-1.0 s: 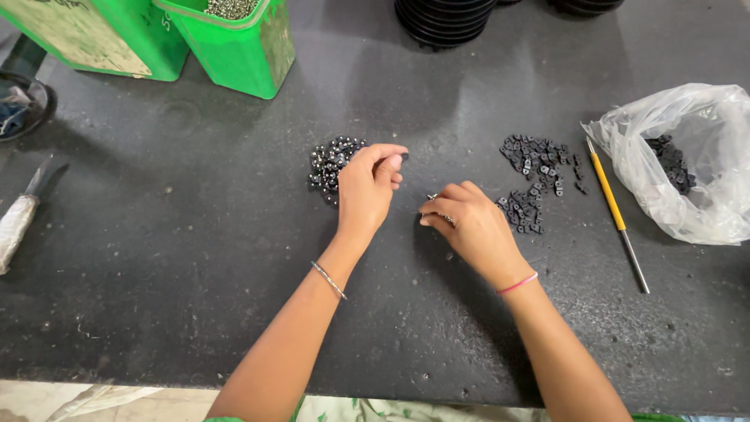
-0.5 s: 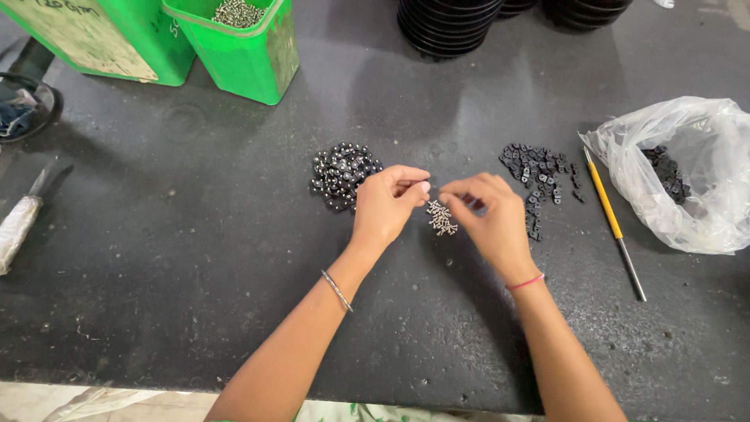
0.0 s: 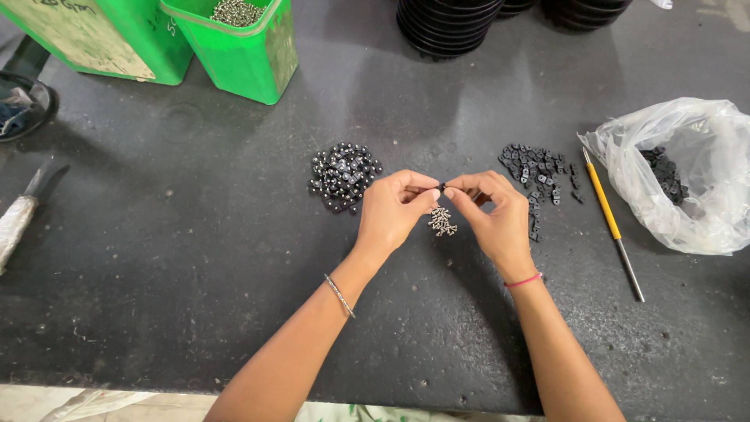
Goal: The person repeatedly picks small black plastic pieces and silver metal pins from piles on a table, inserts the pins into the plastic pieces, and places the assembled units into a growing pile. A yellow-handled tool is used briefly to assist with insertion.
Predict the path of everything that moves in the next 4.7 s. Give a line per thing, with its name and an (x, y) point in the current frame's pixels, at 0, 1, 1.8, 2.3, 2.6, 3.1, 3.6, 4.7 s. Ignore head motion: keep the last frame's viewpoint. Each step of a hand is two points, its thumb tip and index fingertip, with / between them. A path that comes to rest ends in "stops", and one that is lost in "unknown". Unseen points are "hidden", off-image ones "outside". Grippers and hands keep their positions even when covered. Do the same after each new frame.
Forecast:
small black plastic piece: (442, 188) (432, 173) (414, 165) (442, 182) (445, 186) (449, 193) (398, 166) hidden
silver metal pin: hidden hidden (452, 218) (444, 188) (447, 188) hidden hidden hidden
left hand: (438, 190)/(439, 181) (427, 171)/(429, 164) (422, 158)/(427, 150) (442, 182)/(441, 175) (443, 191)/(441, 185) (446, 198)/(442, 193) (392, 168)/(387, 165) (447, 208)/(443, 202)
right hand: (452, 192)/(452, 185) (460, 204)/(457, 192) (457, 217)/(454, 210) (450, 191)/(453, 186) (455, 190)/(455, 186) (457, 196)/(455, 184) (507, 179)/(509, 161) (461, 212)/(460, 203)

